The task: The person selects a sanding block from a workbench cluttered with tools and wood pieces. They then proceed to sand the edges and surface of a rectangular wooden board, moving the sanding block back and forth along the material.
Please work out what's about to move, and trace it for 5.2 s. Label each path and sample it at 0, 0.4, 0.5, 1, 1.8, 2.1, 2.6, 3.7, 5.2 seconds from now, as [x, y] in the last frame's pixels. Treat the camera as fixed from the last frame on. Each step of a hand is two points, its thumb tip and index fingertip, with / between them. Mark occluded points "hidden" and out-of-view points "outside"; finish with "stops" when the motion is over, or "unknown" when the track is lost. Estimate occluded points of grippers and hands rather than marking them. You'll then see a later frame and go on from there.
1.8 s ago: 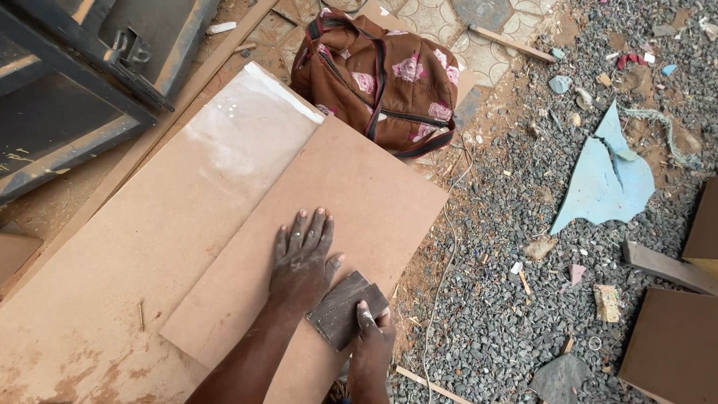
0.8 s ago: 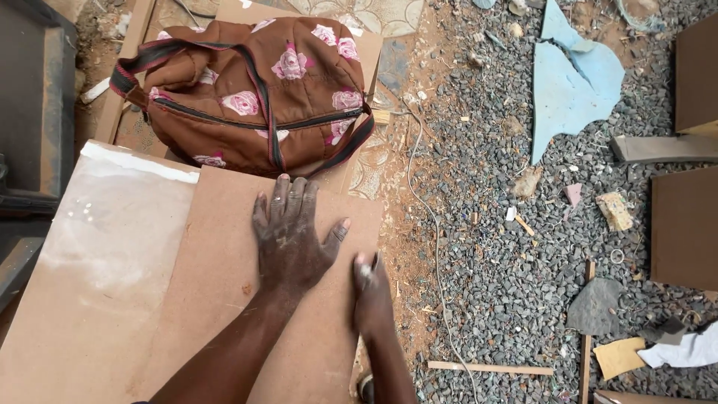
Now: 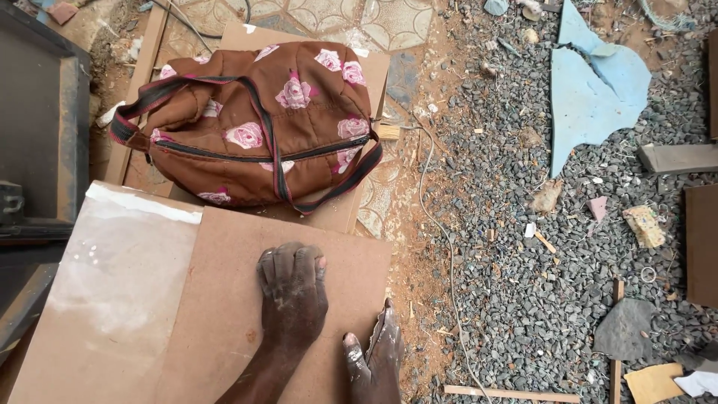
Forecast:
dark folded sandpaper block: [378, 331] [373, 318] [372, 295] [384, 289] [391, 269] [399, 281] [377, 374] [392, 272] [386, 343]
rectangular brown wooden board: [269, 325] [269, 327] [267, 327] [268, 328] [266, 322] [267, 331] [268, 351] [270, 314] [265, 301]
left hand: [320, 255]/[317, 255] [322, 255]/[323, 256] [316, 257]/[324, 258] [318, 256]/[317, 222] [338, 252]/[325, 222] [350, 254]/[327, 221] [355, 231]/[337, 237] [356, 224]/[337, 238] [352, 223]/[334, 239]
right hand: [350, 331]/[391, 301] [346, 315]/[401, 290] [345, 298]/[402, 273] [356, 301]/[401, 266] [369, 271]/[401, 249] [377, 294]/[372, 280] [354, 362]/[376, 328] [386, 278]/[381, 270] [375, 317]/[390, 314]

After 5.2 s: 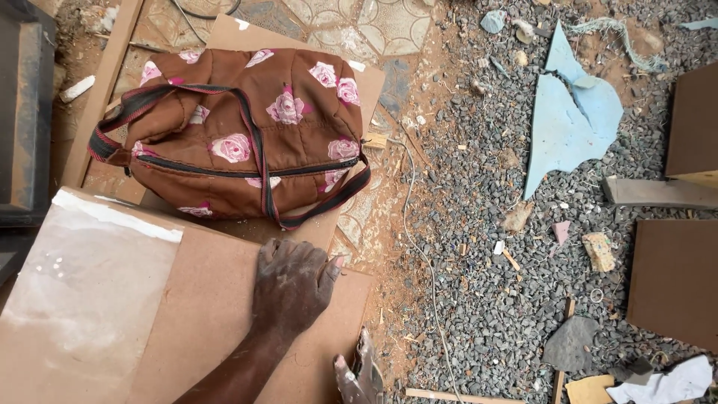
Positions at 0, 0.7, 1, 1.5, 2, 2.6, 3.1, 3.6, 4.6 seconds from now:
dark folded sandpaper block: [361, 361] [383, 307] [371, 328] [361, 366] [371, 246] [355, 322] outside [349, 288] [361, 249]
rectangular brown wooden board: [249, 333] [258, 341] [251, 346] [246, 339] [244, 358] outside [169, 386] [167, 382] [174, 350]
left hand: [340, 257]/[321, 270] [338, 256]/[324, 269] [334, 250]/[321, 261] [337, 252]/[324, 262] [325, 255]/[321, 257] [294, 280]/[240, 251] [314, 277]/[312, 259] [308, 278]/[315, 259] [331, 257]/[329, 267]
right hand: [352, 336]/[366, 331] [371, 303]/[376, 275] [373, 286]/[350, 296] [370, 325]/[362, 314] [351, 246]/[381, 204] [343, 328]/[369, 287] [332, 394]/[370, 367] [340, 305]/[368, 269] [346, 262]/[348, 270]

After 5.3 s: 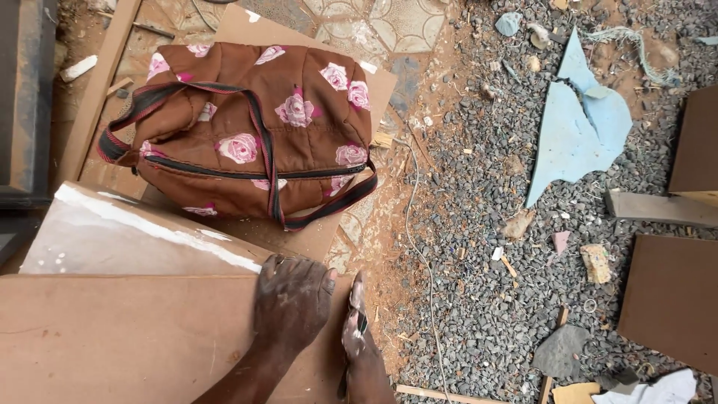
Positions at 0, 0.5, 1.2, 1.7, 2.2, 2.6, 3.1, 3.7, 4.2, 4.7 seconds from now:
dark folded sandpaper block: [360, 322] [400, 287] [352, 270] [356, 265] [351, 279] [355, 290] [334, 269] [336, 214] [284, 32] [274, 140]
rectangular brown wooden board: [163, 346] [172, 350] [181, 336] [188, 319] [185, 331] [184, 332] [145, 339] outside stops
brown bag with pink roses: [254, 131] [254, 131] [254, 131] [254, 131] [254, 131] [254, 131] [254, 131] [262, 126] [225, 33] [206, 71]
left hand: [333, 270]/[327, 278] [334, 274]/[324, 284] [335, 271]/[326, 280] [338, 271]/[329, 277] [336, 273]/[324, 281] [347, 275]/[325, 280] [318, 273]/[321, 256] [189, 162]/[149, 156] [123, 19]/[128, 38] [129, 76]/[66, 90]
right hand: [360, 332]/[346, 293] [413, 264]/[412, 256] [375, 237]/[354, 246] [371, 241]/[355, 253] [360, 260]/[341, 270] [363, 270]/[340, 273] [334, 230]/[338, 248] [326, 165]/[342, 165] outside [256, 75]/[271, 54]

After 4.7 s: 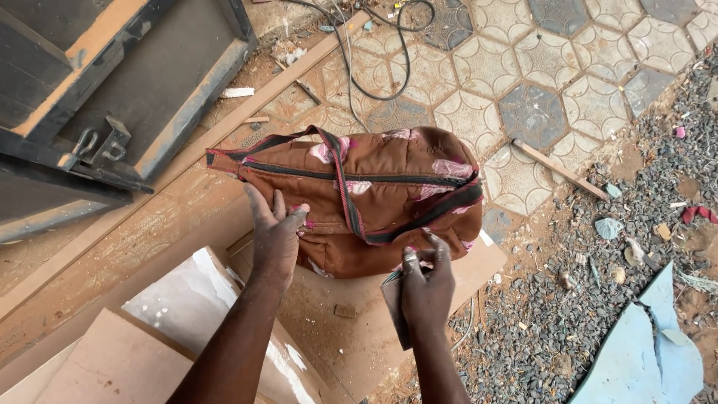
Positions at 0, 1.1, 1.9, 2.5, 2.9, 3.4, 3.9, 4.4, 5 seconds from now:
dark folded sandpaper block: [395, 305] outside outside outside outside outside outside outside outside
rectangular brown wooden board: [123, 368] outside outside outside outside outside stops
brown bag with pink roses: [361, 202] [373, 234] stops
left hand: [311, 200]/[251, 177] outside outside outside outside outside outside outside outside
right hand: [410, 244]/[428, 228] outside outside outside outside outside outside outside outside

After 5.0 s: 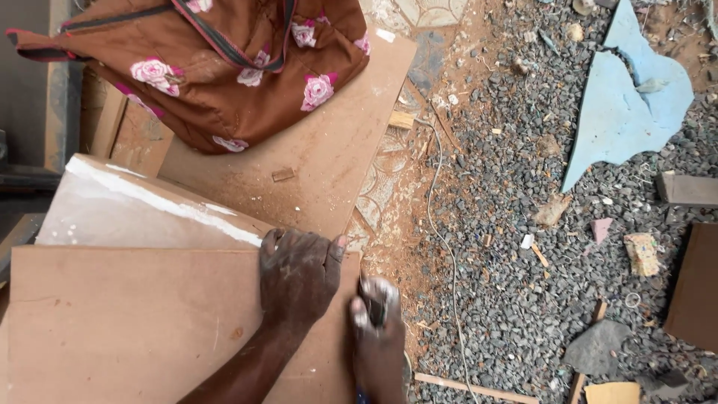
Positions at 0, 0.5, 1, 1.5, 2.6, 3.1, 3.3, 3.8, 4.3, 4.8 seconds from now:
dark folded sandpaper block: [374, 305] [366, 354] [359, 281] [364, 273] [359, 306] [368, 280] [371, 272] [363, 297] [363, 313] [342, 328]
rectangular brown wooden board: [182, 334] [179, 370] [179, 346] [181, 355] [181, 320] [187, 330] [187, 317] [188, 320] [191, 337] [180, 369]
left hand: [338, 240]/[326, 260] [335, 272]/[316, 236] [339, 293]/[306, 250] [340, 293]/[308, 248] [340, 294]/[307, 248] [340, 293]/[307, 248] [341, 291]/[308, 249] [325, 282]/[306, 245] [340, 291]/[307, 248] [318, 287]/[308, 251]
right hand: [357, 305]/[365, 295] [348, 357]/[364, 315] [349, 297]/[363, 264] [358, 274]/[352, 265] [389, 271]/[396, 270] [388, 257]/[390, 256] [390, 250]/[382, 249] [391, 268]/[374, 270] [373, 273]/[366, 274] [369, 293]/[367, 277]

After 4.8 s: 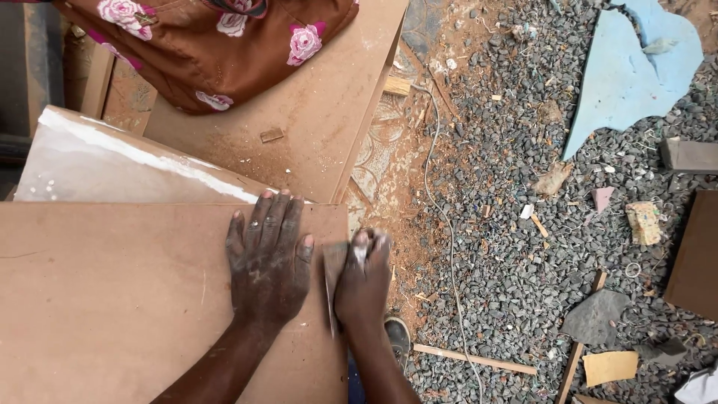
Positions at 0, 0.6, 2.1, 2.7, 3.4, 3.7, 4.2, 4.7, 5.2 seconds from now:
dark folded sandpaper block: [334, 278] [353, 236] [325, 256] [321, 281] [337, 339] [329, 346] [343, 313] [335, 312] [371, 311]
rectangular brown wooden board: [166, 309] [167, 312] [124, 255] [133, 257] [132, 262] [130, 261] [120, 259] stops
left hand: [308, 235]/[297, 198] [299, 236]/[294, 200] [304, 266]/[257, 212] [301, 264]/[256, 212] [288, 258]/[258, 214] stops
right hand: [361, 242]/[360, 230] [364, 204]/[367, 193] [351, 246]/[350, 244] [339, 239]/[342, 235] [361, 317]/[327, 289] [355, 327]/[330, 310] [364, 290]/[355, 282] [331, 297]/[358, 255] [393, 292]/[368, 271]

